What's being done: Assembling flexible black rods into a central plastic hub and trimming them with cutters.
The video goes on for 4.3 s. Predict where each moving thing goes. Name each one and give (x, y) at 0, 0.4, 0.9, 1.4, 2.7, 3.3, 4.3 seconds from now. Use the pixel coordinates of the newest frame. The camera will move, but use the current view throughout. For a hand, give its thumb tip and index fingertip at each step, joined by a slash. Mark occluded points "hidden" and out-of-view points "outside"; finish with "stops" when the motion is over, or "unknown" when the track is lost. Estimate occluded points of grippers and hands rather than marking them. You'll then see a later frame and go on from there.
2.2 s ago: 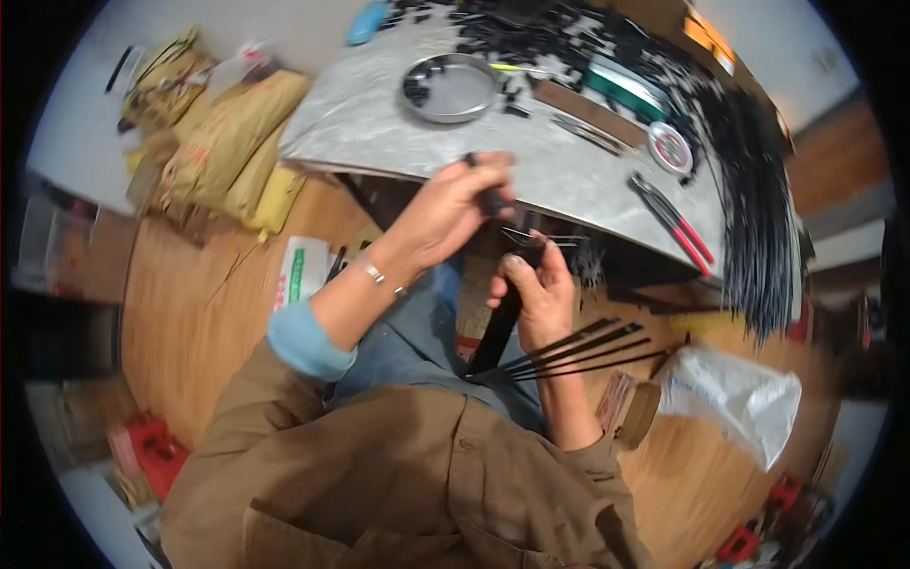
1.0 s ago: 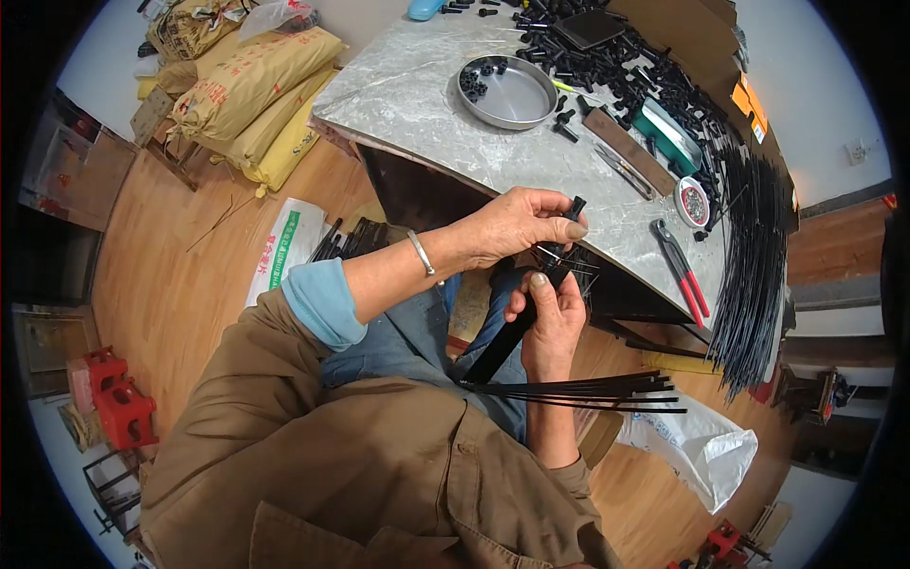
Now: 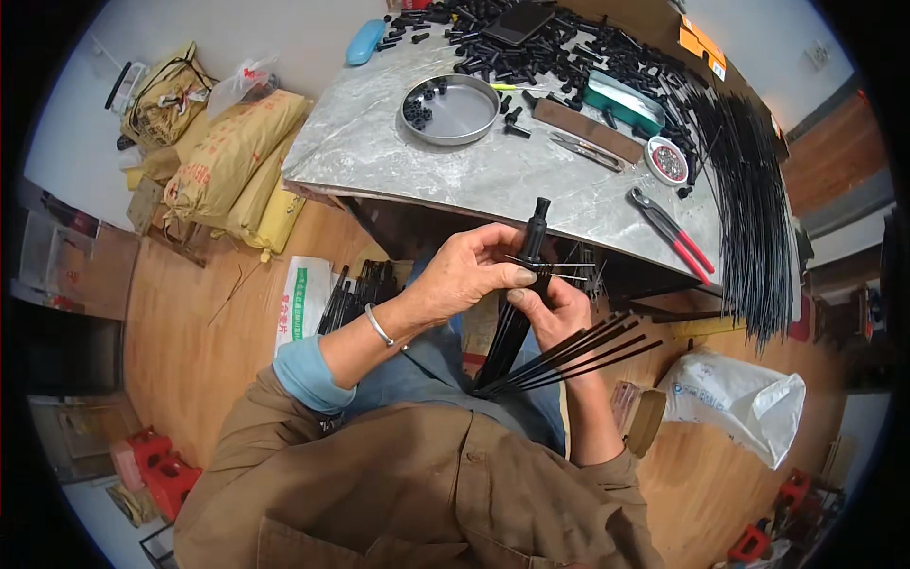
black plastic hub: (535, 232) (538, 235) (542, 242) (544, 243) (553, 215) (550, 224) (541, 227)
bundle of black hinged rods: (508, 336) (509, 340) (506, 344) (510, 345) (504, 307) (507, 317) (503, 318)
left hand: (531, 274)/(535, 248) (526, 277)/(535, 251) (527, 282)/(539, 255) (525, 283)/(541, 261) (539, 252)/(536, 233) (537, 267)/(536, 241) (533, 262)/(529, 244)
right hand: (514, 291)/(513, 283) (519, 293)/(510, 290) (524, 293)/(500, 283) (524, 295)/(511, 276) (531, 256)/(536, 238) (523, 281)/(523, 275) (514, 276)/(517, 289)

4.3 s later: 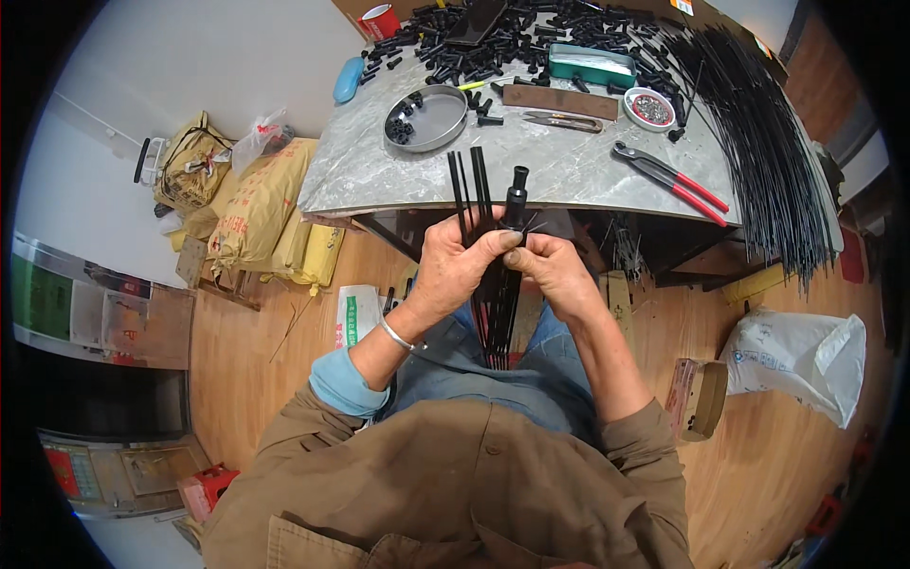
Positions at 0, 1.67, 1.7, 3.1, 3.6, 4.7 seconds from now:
black plastic hub: (516, 201) (507, 208) (505, 208) (495, 204) (504, 211) (509, 198)
left hand: (510, 235)/(508, 219) (502, 240)/(505, 225) (501, 240)/(504, 226) (493, 232)/(504, 225) (488, 238)/(503, 226) (493, 225)/(526, 236)
right hand: (501, 253)/(512, 267) (498, 255)/(514, 270) (497, 256)/(514, 270) (491, 252)/(507, 269) (493, 260)/(516, 275) (497, 252)/(505, 224)

